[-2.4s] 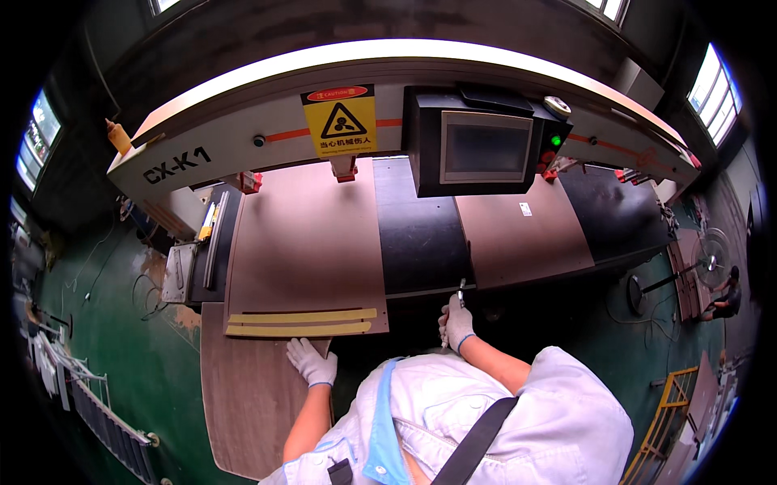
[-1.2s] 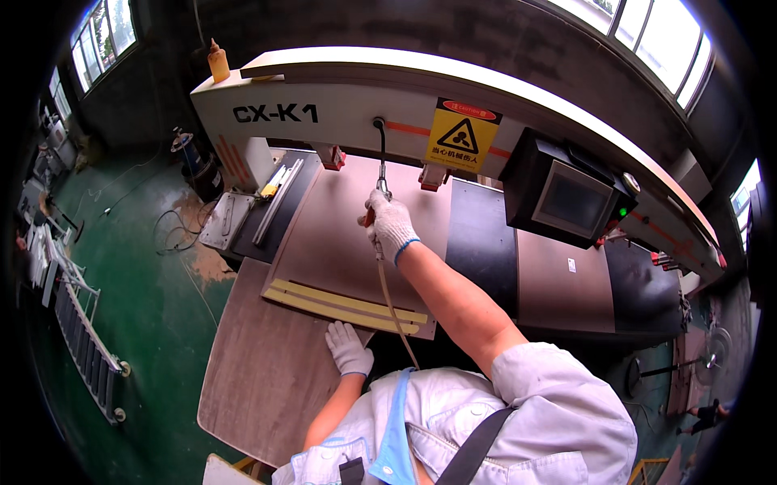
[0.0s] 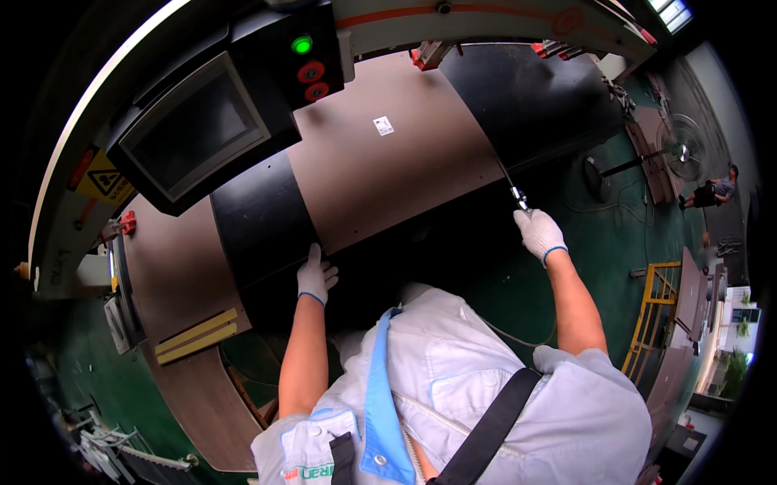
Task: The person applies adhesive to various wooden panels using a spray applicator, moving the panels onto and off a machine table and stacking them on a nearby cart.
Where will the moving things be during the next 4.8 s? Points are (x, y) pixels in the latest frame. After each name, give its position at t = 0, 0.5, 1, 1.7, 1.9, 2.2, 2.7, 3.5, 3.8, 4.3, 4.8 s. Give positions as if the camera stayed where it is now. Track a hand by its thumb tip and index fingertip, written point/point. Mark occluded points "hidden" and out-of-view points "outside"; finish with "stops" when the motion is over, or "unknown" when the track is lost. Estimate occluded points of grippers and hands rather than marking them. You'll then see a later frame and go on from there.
spray gun with long nozzle and hose: (520, 199) (587, 171) (481, 166) (540, 310) (547, 337) (615, 393) (652, 400) (676, 400) (660, 412) (644, 398) (638, 316)
square brown panel with white label: (386, 152) (423, 171) (474, 296) (587, 326) (629, 330) (672, 341) (691, 357) (695, 367) (689, 374) (684, 379) hidden
left hand: (313, 248)/(318, 253) (382, 292)/(393, 293) (485, 385)/(490, 377) (613, 327)/(612, 320) (643, 302)/(642, 296) (675, 288)/(670, 289) (692, 308)/(691, 310) (688, 350)/(688, 351) (680, 363)/(680, 364) (657, 387)/(658, 384) (622, 365)/(619, 367)
right hand: (517, 214)/(525, 225) (568, 173)/(566, 184) (484, 168)/(493, 179) (489, 283)/(493, 274) (550, 337)/(549, 331) (616, 389)/(614, 386) (653, 396)/(651, 395) (676, 397)/(674, 397) (661, 408)/(659, 407) (646, 393)/(646, 389) (634, 325)/(636, 323)

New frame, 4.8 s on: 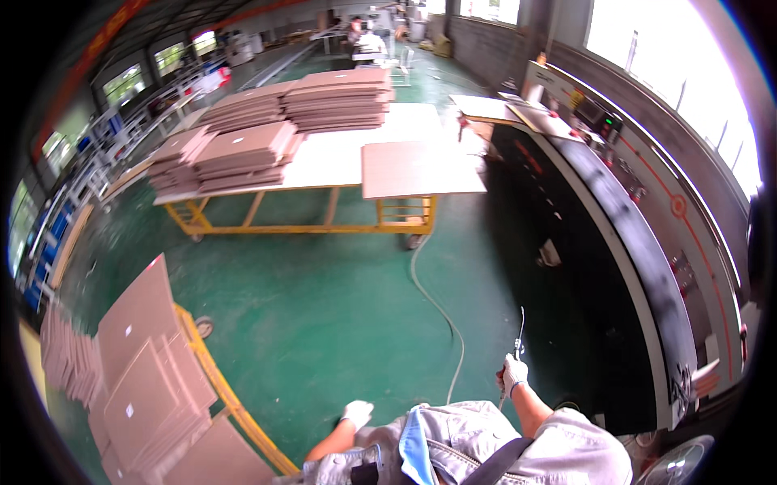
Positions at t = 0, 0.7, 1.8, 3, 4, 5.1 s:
spray gun with long nozzle and hose: (518, 349) (556, 265) (444, 106) (534, 159) (595, 238) (626, 186)
square brown panel with white label: (419, 167) (419, 167) (420, 112) (486, 151) (590, 188) (604, 163)
left hand: (368, 412)/(367, 406) (409, 259)/(408, 261) (427, 97)/(419, 105) (428, 171)/(429, 181) (542, 171)/(535, 178) (554, 164)/(550, 167)
right hand: (501, 352)/(498, 364) (550, 273)/(551, 282) (454, 110)/(452, 119) (531, 168)/(538, 170) (590, 232)/(586, 244) (622, 182)/(622, 192)

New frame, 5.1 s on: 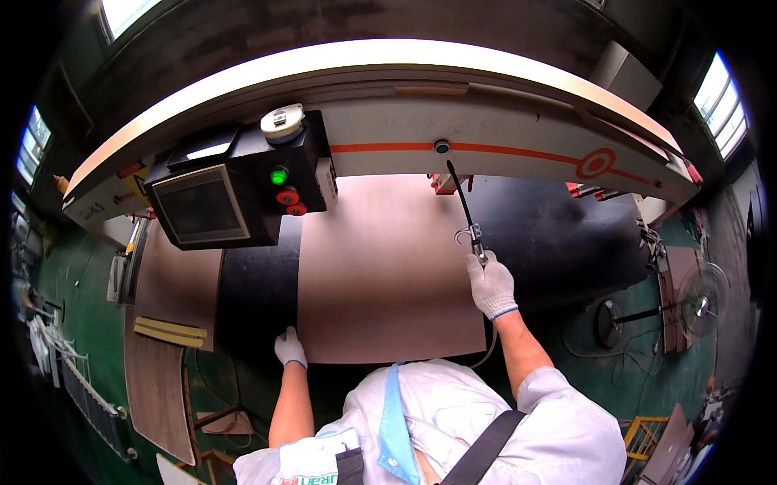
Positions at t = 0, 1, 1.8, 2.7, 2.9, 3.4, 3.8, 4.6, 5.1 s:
spray gun with long nozzle and hose: (476, 242) (316, 343) (258, 327) outside outside outside hidden outside outside
square brown panel with white label: (386, 267) (305, 311) (305, 311) hidden hidden hidden hidden hidden hidden
brown panel with two yellow strips: (177, 285) (179, 280) (244, 474) outside outside hidden hidden hidden hidden
left hand: (292, 326)/(296, 334) (214, 337)/(223, 341) outside (600, 464)/(584, 477) (606, 471)/(594, 480) outside outside outside outside
right hand: (470, 257)/(479, 263) (319, 355)/(338, 368) (251, 341)/(246, 347) outside outside outside unknown

